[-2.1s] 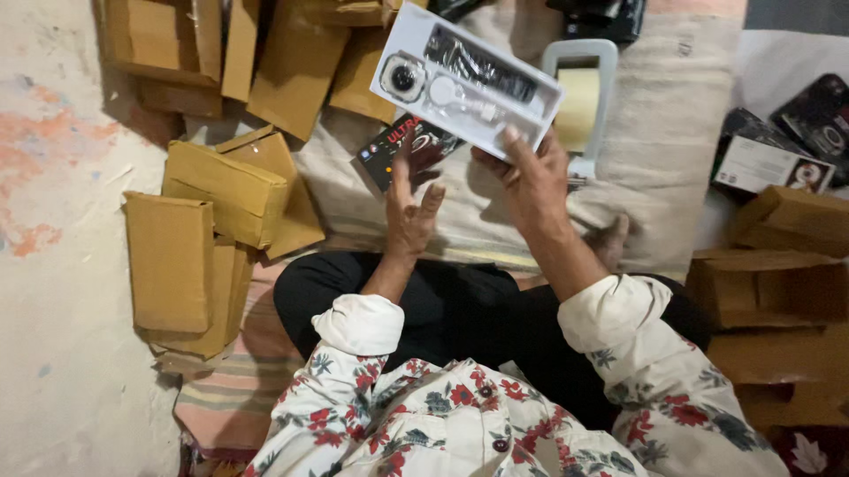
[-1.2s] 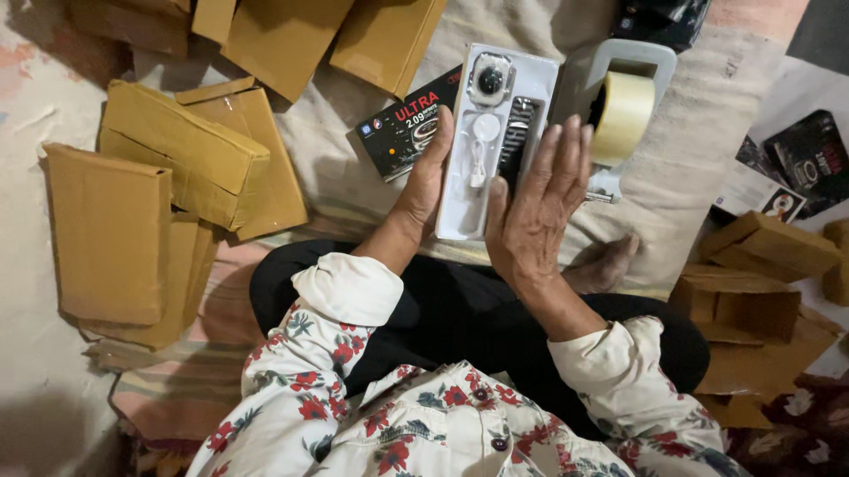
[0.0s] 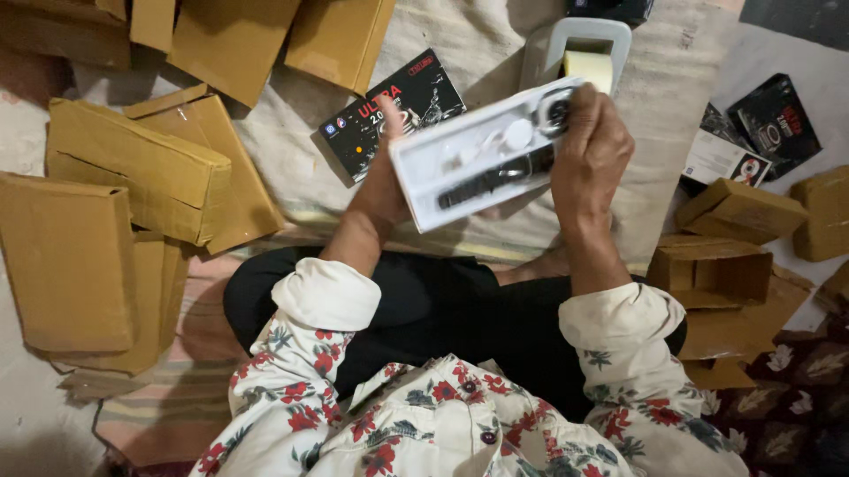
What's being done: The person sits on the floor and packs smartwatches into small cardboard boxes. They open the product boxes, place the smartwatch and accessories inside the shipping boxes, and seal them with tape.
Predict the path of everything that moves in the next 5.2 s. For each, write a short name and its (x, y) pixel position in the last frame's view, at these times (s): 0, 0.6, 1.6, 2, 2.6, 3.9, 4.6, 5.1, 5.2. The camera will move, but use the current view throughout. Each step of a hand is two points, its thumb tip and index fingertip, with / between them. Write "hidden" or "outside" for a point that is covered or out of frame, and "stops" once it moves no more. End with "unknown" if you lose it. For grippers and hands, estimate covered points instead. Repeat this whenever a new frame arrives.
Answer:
white tray with smartwatch and accessories: (488, 154) (490, 125) (508, 134) (485, 123) (460, 102) (491, 94) (529, 68) (423, 144) (441, 131)
black ULTRA smartwatch box: (391, 115) (391, 115) (391, 115) (391, 115) (391, 115) (391, 115) (395, 106) (402, 93) (401, 96)
left hand: (382, 101)/(481, 125) (385, 96)/(446, 89) (417, 109)/(459, 108) (388, 96)/(435, 96) (351, 80)/(359, 34) (390, 93)/(406, 83) (419, 128)/(385, 95) (390, 112)/(373, 78) (395, 112)/(374, 76)
right hand: (591, 90)/(569, 129) (416, 183)/(493, 97) (405, 203)/(451, 112) (504, 123)/(567, 64) (582, 95)/(545, 96) (617, 91)/(587, 83) (574, 104)/(569, 102) (473, 171)/(470, 149) (490, 159)/(491, 134)

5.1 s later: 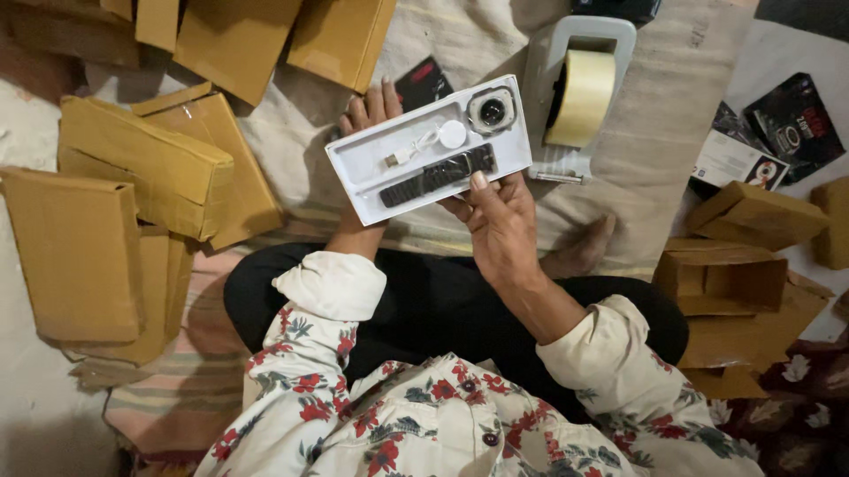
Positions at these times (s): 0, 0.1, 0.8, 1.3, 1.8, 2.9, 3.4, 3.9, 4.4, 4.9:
white tray with smartwatch and accessories: (428, 150) (447, 137) (480, 133) hidden hidden hidden hidden hidden hidden hidden
black ULTRA smartwatch box: (409, 99) (407, 102) (441, 108) (475, 118) (457, 145) stops
small brown cardboard shipping box: (341, 34) (341, 34) (341, 34) (341, 34) (341, 34) (371, 8) (408, 136) (475, 201) (484, 235) (460, 203)
left hand: (397, 116)/(381, 83) (402, 117)/(381, 81) (435, 162)/(432, 67) (475, 202)/(479, 92) (446, 186)/(486, 115) (337, 30)/(355, 74) (379, 184)/(388, 199) (409, 253)/(379, 221) (439, 165)/(450, 144) (379, 136)/(401, 92)
right hand: (477, 178)/(475, 155) (494, 166)/(496, 141) (501, 151)/(507, 127) (502, 137)/(493, 120) (488, 145)/(476, 141) (463, 172)/(452, 169) (491, 139)/(477, 132) (532, 123)/(516, 115) (511, 141)/(487, 159) (504, 134)/(467, 153)

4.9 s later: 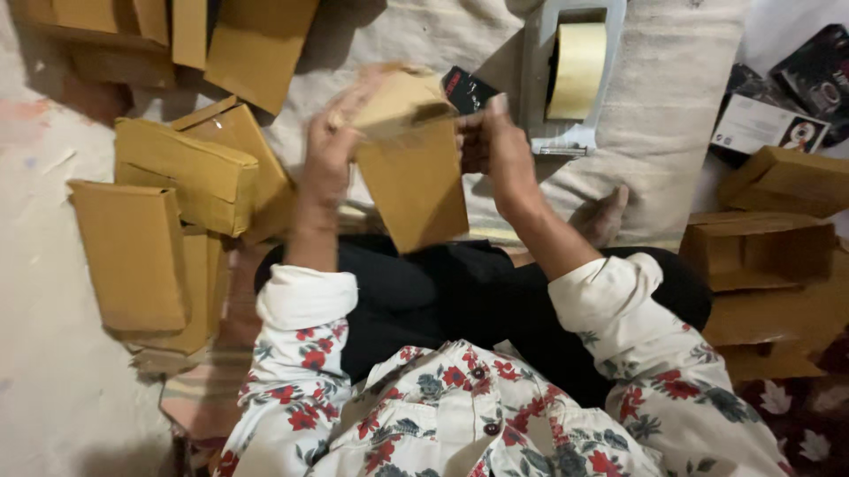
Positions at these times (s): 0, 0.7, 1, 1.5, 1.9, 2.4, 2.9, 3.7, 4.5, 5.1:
black ULTRA smartwatch box: (467, 93) (451, 94) (524, 28) (413, 79) (388, 96) (381, 131) (385, 120) hidden hidden hidden
small brown cardboard shipping box: (411, 170) (302, 141) (348, 136) (353, 169) (390, 190) (395, 183) (398, 177) (397, 189) (432, 200) (429, 195)
left hand: (358, 120)/(379, 77) (281, 113)/(279, 45) (333, 102)/(355, 62) (341, 97)/(380, 86) (366, 104)/(399, 107) (357, 95)/(398, 105) (360, 88)/(408, 95) (404, 136)/(414, 112) (421, 201)/(439, 172) (443, 156)/(381, 122)
right hand: (484, 110)/(455, 133) (475, 109)/(488, 114) (544, 84)/(558, 62) (446, 123)/(457, 89) (442, 111)/(494, 18) (427, 136)/(419, 115) (424, 132)/(431, 114) (434, 134)/(445, 84) (452, 140)/(442, 126) (431, 176)/(448, 137)

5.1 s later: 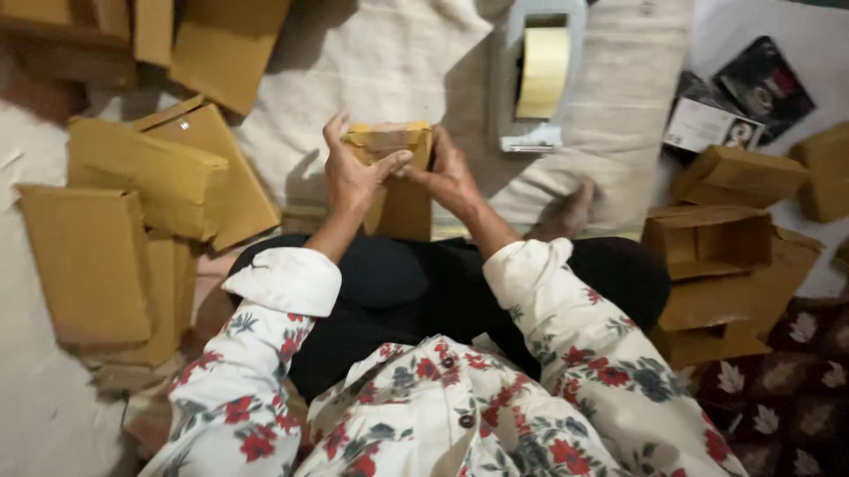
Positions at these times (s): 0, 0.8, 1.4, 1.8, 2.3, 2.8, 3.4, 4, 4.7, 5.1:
small brown cardboard shipping box: (394, 179) (430, 190) (429, 189) (423, 189) (366, 134) (377, 128) (402, 127) (423, 134) (414, 125) (406, 121)
strip of clear tape: hidden (535, 114) (528, 157) (511, 183) (427, 149) (389, 115) (403, 107) (425, 125) (419, 104) (420, 81)
left hand: (408, 143)/(346, 109) (477, 189)/(487, 168) (468, 209)/(472, 167) (470, 193)/(471, 159) (380, 106)/(326, 99) (383, 89)/(330, 85) (411, 125)/(379, 107) (432, 154)/(389, 119) (413, 149)/(383, 112) (408, 142)/(380, 109)
right hand: (397, 163)/(413, 125) (534, 114)/(540, 129) (530, 161)/(537, 174) (512, 183)/(522, 187) (433, 136)/(441, 144) (389, 112)/(401, 120) (408, 102)/(420, 122) (431, 126)/(436, 148) (412, 128)/(433, 150) (481, 75)/(467, 60)

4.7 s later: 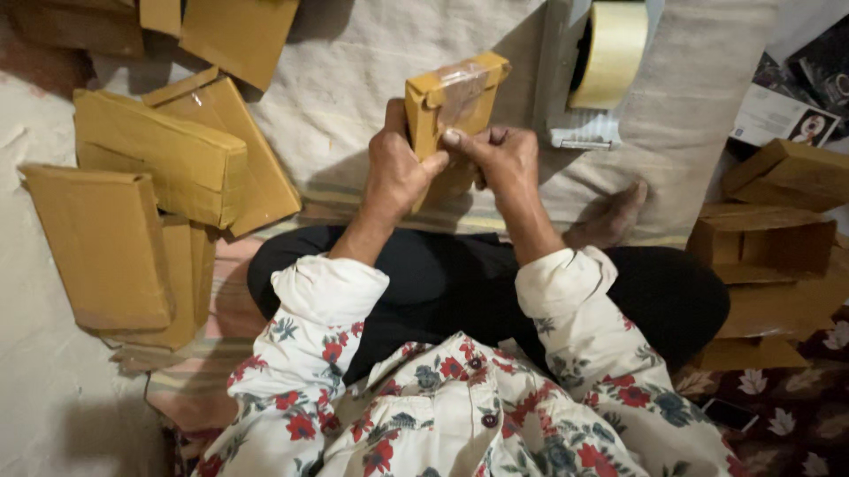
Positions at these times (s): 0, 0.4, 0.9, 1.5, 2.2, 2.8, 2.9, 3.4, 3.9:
small brown cardboard shipping box: (451, 126) (443, 123) (432, 130) (423, 145) (424, 141) (497, 226) (498, 221) (472, 219) (427, 123)
strip of clear tape: (458, 103) (462, 79) (433, 106) hidden hidden hidden hidden hidden hidden
strip of clear tape: hidden hidden hidden hidden hidden (605, 115) (606, 108) (559, 162) (507, 155)
left hand: (447, 151)/(417, 111) (444, 146)/(414, 107) (421, 159)/(410, 103) (430, 119)/(398, 103) (432, 102)/(418, 71) (547, 191)/(562, 174) (544, 194)/(550, 179) (523, 172)/(515, 141) (415, 78)/(383, 55)
right hand: (449, 130)/(469, 153) (537, 81)/(515, 55) (450, 106)/(445, 112) (421, 147)/(466, 122) (593, 108)/(594, 115) (614, 102)/(630, 102) (614, 117)/(621, 127) (572, 156)/(570, 174) (523, 165)/(527, 174)

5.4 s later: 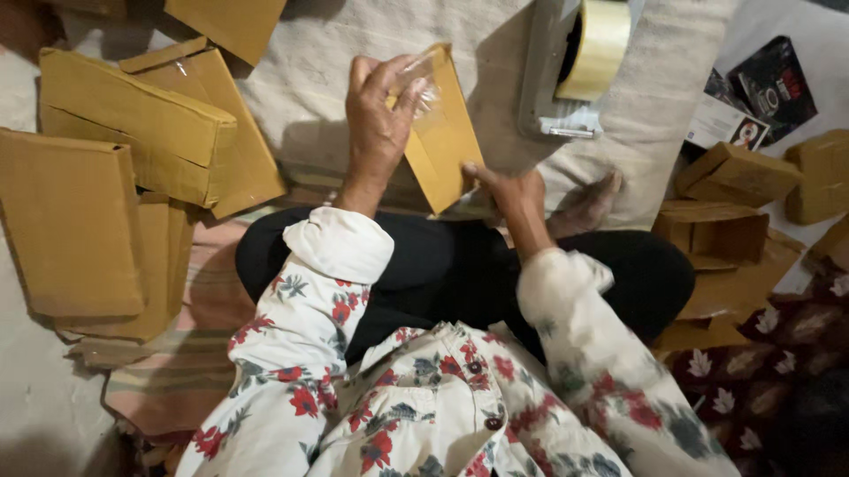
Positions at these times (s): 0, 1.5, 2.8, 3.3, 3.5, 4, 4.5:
small brown cardboard shipping box: (438, 129) (421, 106) (415, 96) (417, 86) (420, 96) (443, 89) (446, 83)
left hand: (430, 88)/(420, 61) (399, 77)/(362, 46) (442, 154)/(404, 41) (427, 146)/(409, 44) (434, 153)/(427, 52) (468, 111)/(447, 32) (448, 68)/(417, 37)
right hand: (469, 167)/(486, 181) (438, 109)/(474, 63) (417, 136)/(455, 38) (431, 133)/(442, 45) (431, 144)/(438, 56) (452, 113)/(472, 45) (460, 72)/(485, 53)

